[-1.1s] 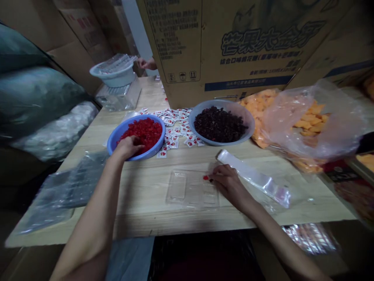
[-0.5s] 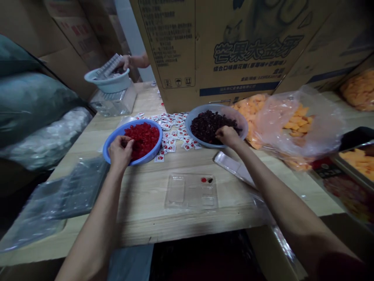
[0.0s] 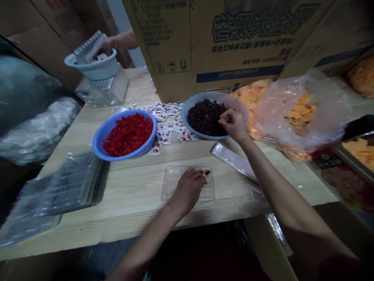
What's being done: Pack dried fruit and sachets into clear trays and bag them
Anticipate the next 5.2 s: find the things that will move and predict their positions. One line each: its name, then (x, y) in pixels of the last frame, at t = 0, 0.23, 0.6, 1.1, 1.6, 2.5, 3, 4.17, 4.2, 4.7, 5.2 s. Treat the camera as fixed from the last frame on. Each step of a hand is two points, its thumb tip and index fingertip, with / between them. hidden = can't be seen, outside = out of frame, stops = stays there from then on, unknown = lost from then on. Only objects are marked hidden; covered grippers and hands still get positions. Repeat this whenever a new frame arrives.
white sachet with red print: (154, 150) (154, 150) (154, 150) (154, 150) (154, 150) (170, 149) (175, 163) (189, 182) (189, 182) (187, 179) (187, 179)
red dried fruit piece: hidden hidden hidden hidden (193, 189) (208, 198) (208, 198) (208, 198) (208, 198) hidden hidden
dark dried fruit piece: (220, 121) (213, 168) (207, 189) (206, 188) (206, 188) (206, 188) (206, 188) (206, 188) (206, 188) hidden hidden
left hand: (209, 185)/(211, 188) (174, 162)/(177, 161) (139, 147)/(135, 144) (131, 140)/(130, 138) (195, 190)/(199, 191) (174, 160)/(180, 151) (167, 158)/(170, 156) (185, 176)/(186, 178) (185, 179)/(186, 181) (176, 145)/(175, 146) (176, 153)/(176, 152)
right hand: (221, 122)/(220, 120) (216, 166)/(216, 167) (207, 187)/(202, 187) (204, 178)/(200, 175) (213, 189)/(208, 187) (209, 172)/(203, 170) (180, 161)/(176, 157) (204, 178)/(201, 171) (204, 183)/(200, 177) (187, 202)/(188, 180) (206, 210)/(202, 196)

